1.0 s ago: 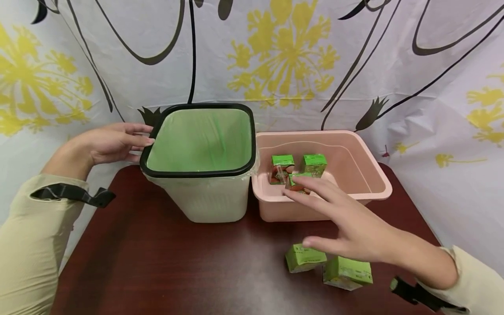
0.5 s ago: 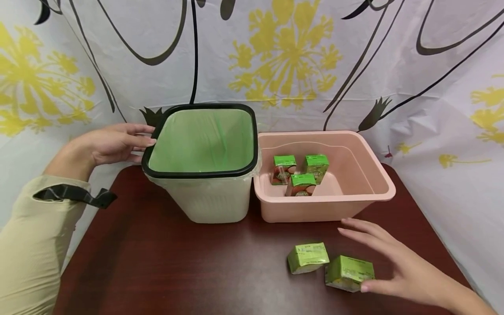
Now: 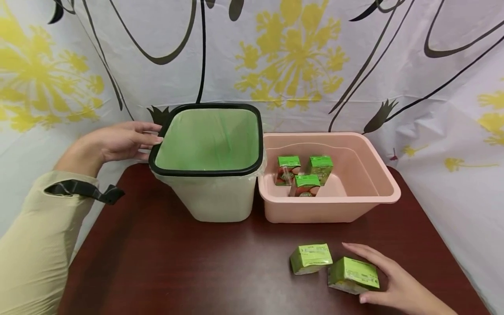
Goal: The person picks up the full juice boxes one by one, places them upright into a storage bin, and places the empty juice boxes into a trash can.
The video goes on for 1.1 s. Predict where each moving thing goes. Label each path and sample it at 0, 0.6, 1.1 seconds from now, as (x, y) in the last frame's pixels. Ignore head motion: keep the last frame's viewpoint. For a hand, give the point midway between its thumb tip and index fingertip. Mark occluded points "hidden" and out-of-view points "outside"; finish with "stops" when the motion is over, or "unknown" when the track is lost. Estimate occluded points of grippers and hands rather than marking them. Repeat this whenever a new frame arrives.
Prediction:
green and yellow juice box: (353, 276) (365, 272) (382, 232)
right hand: (356, 271) (362, 261) (379, 220)

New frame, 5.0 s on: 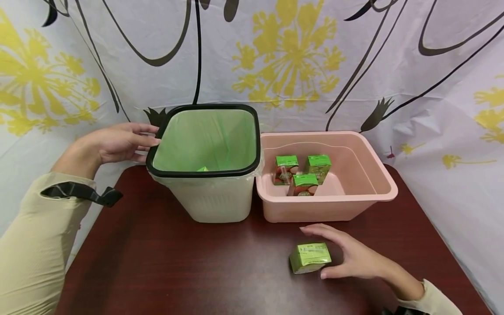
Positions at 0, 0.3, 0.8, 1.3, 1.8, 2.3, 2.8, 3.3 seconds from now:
green and yellow juice box: (310, 258) (310, 258) (311, 258) (321, 219) (306, 150) (249, 117) (235, 136) (235, 136)
right hand: (316, 252) (306, 254) (304, 252) (313, 206) (298, 123) (244, 88) (232, 84) (250, 89)

